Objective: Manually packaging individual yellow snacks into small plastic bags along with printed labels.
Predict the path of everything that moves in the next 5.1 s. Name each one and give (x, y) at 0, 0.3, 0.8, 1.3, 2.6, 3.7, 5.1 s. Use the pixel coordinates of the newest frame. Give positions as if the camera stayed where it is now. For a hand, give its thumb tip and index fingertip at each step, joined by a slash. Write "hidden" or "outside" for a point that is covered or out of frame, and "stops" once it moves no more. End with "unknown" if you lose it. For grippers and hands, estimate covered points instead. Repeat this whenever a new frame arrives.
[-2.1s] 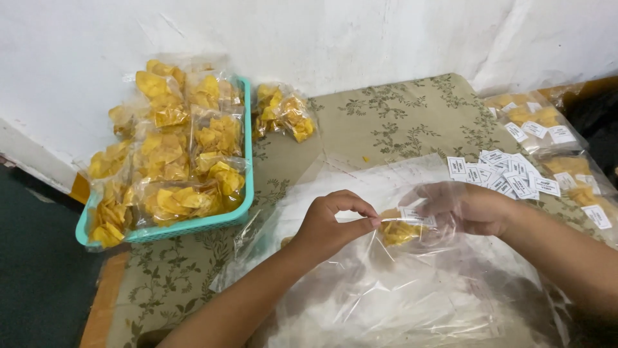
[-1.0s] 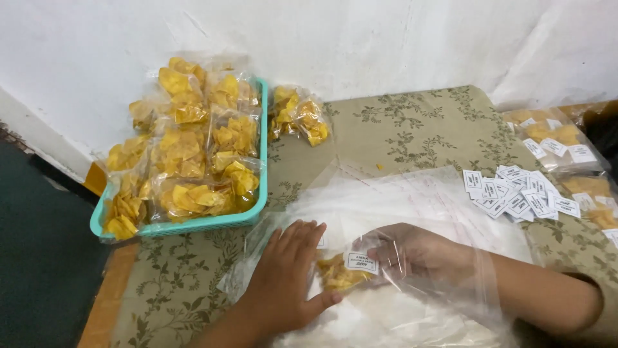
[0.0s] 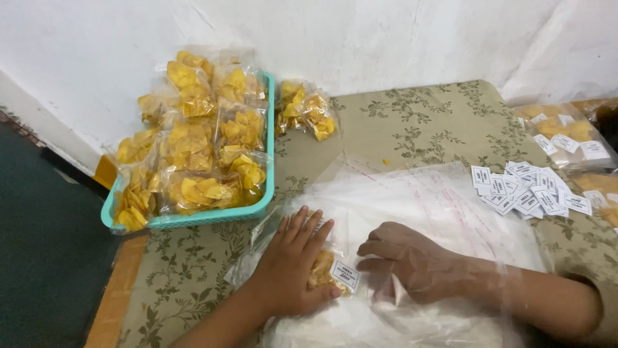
small labeled packet of yellow chips: (328, 273) (322, 275) (312, 263) (301, 252) stops
small clear packet of yellow chips: (320, 115) (320, 115) (320, 115) (320, 115) (320, 115) (386, 162) (409, 246)
large clear plastic bag: (401, 273) (399, 274) (396, 277) (397, 267) (414, 266) stops
left hand: (341, 291)/(331, 222) (343, 294)/(332, 225) (348, 293)/(343, 234) (365, 306)/(365, 251) (351, 289)/(333, 232) (362, 261)/(355, 235) (407, 274)/(396, 247)
right hand: (370, 286)/(357, 270) (373, 293)/(341, 265) (362, 310)/(323, 273) (369, 324)/(339, 282) (480, 133)/(456, 135) (414, 170)/(427, 164) (488, 166)/(486, 161)

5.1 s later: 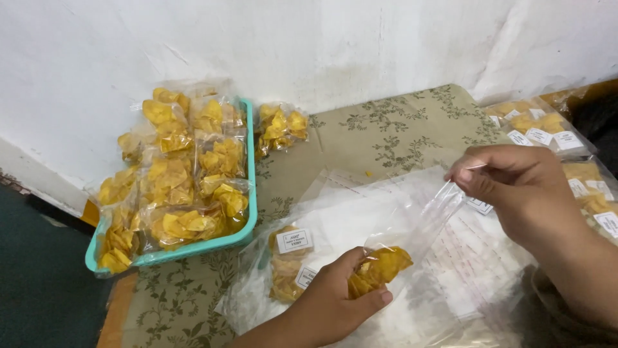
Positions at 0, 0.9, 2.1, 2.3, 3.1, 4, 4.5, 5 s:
small clear packet of yellow chips: (386, 263) (383, 262) (369, 254) (371, 258) (373, 265) (365, 267) stops
white printed paper label: hidden hidden (470, 129) (476, 143) (418, 236) (391, 245) (384, 250) (378, 259)
left hand: (389, 290)/(380, 262) (383, 297)/(372, 257) (372, 286)/(356, 242) (373, 288)/(353, 243) (370, 293)/(364, 263) (370, 291)/(364, 263) (368, 288)/(363, 266) (370, 285)/(363, 263)
right hand: (456, 176)/(452, 172) (481, 132)/(461, 146) (478, 119)/(468, 117) (476, 132)/(465, 131) (440, 242)/(421, 238) (402, 235)/(397, 239) (397, 240)/(399, 237) (399, 241)/(382, 238)

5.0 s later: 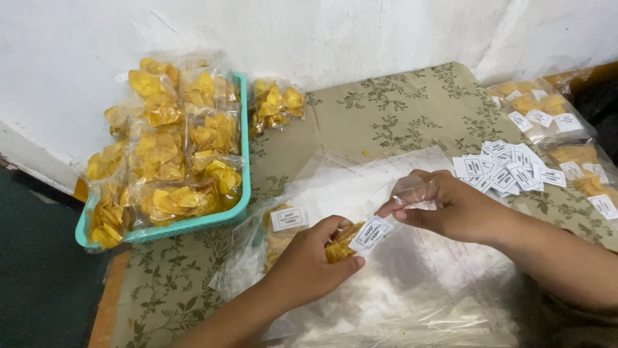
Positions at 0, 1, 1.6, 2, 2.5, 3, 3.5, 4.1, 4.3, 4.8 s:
small clear packet of yellow chips: (353, 240) (378, 254) (360, 260) (367, 268) (371, 243) (367, 238) (447, 117) (489, 157) (467, 172) (471, 137)
white printed paper label: (371, 235) (383, 253) (370, 256) (382, 265) (393, 237) (392, 237) (478, 125) (510, 153) (488, 164) (499, 129)
left hand: (362, 259)/(356, 239) (352, 233)/(356, 235) (343, 225)/(350, 239) (352, 233)/(347, 238) (373, 260)/(353, 203) (365, 249)/(353, 225) (366, 262)/(351, 243) (347, 233)/(348, 235) (345, 229)/(346, 230) (344, 228)/(347, 225)
right hand: (393, 217)/(376, 214) (387, 225)/(391, 226) (381, 276)/(380, 232) (374, 267)/(366, 243) (392, 219)/(396, 216) (390, 230)/(374, 211) (482, 111)/(484, 86) (507, 132)/(508, 130) (482, 147)/(472, 149) (494, 115)/(485, 118)

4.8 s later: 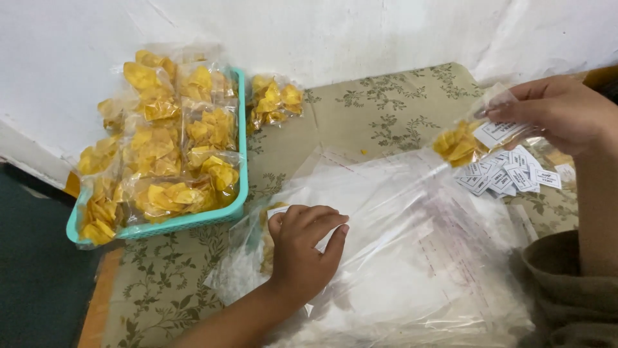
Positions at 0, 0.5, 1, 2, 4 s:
small clear packet of yellow chips: (471, 138) (439, 151) (383, 203) (344, 289) (333, 288)
white printed paper label: (499, 130) (462, 143) (409, 197) (366, 286) (340, 296)
large clear plastic bag: (391, 251) (393, 251) (388, 249) (377, 261) (378, 264)
left hand: (344, 227)/(347, 225) (344, 226)/(347, 224) (347, 231)/(349, 229) (324, 270)/(324, 225) (335, 323)/(347, 226)
right hand: (494, 117)/(485, 119) (458, 134)/(450, 139) (402, 187)/(392, 184) (367, 279)/(355, 274) (357, 288)/(372, 259)

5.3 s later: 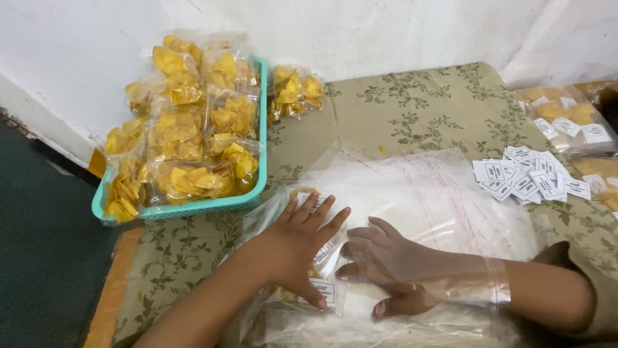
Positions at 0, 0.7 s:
right hand: (365, 278)/(346, 261) (364, 294)/(337, 237)

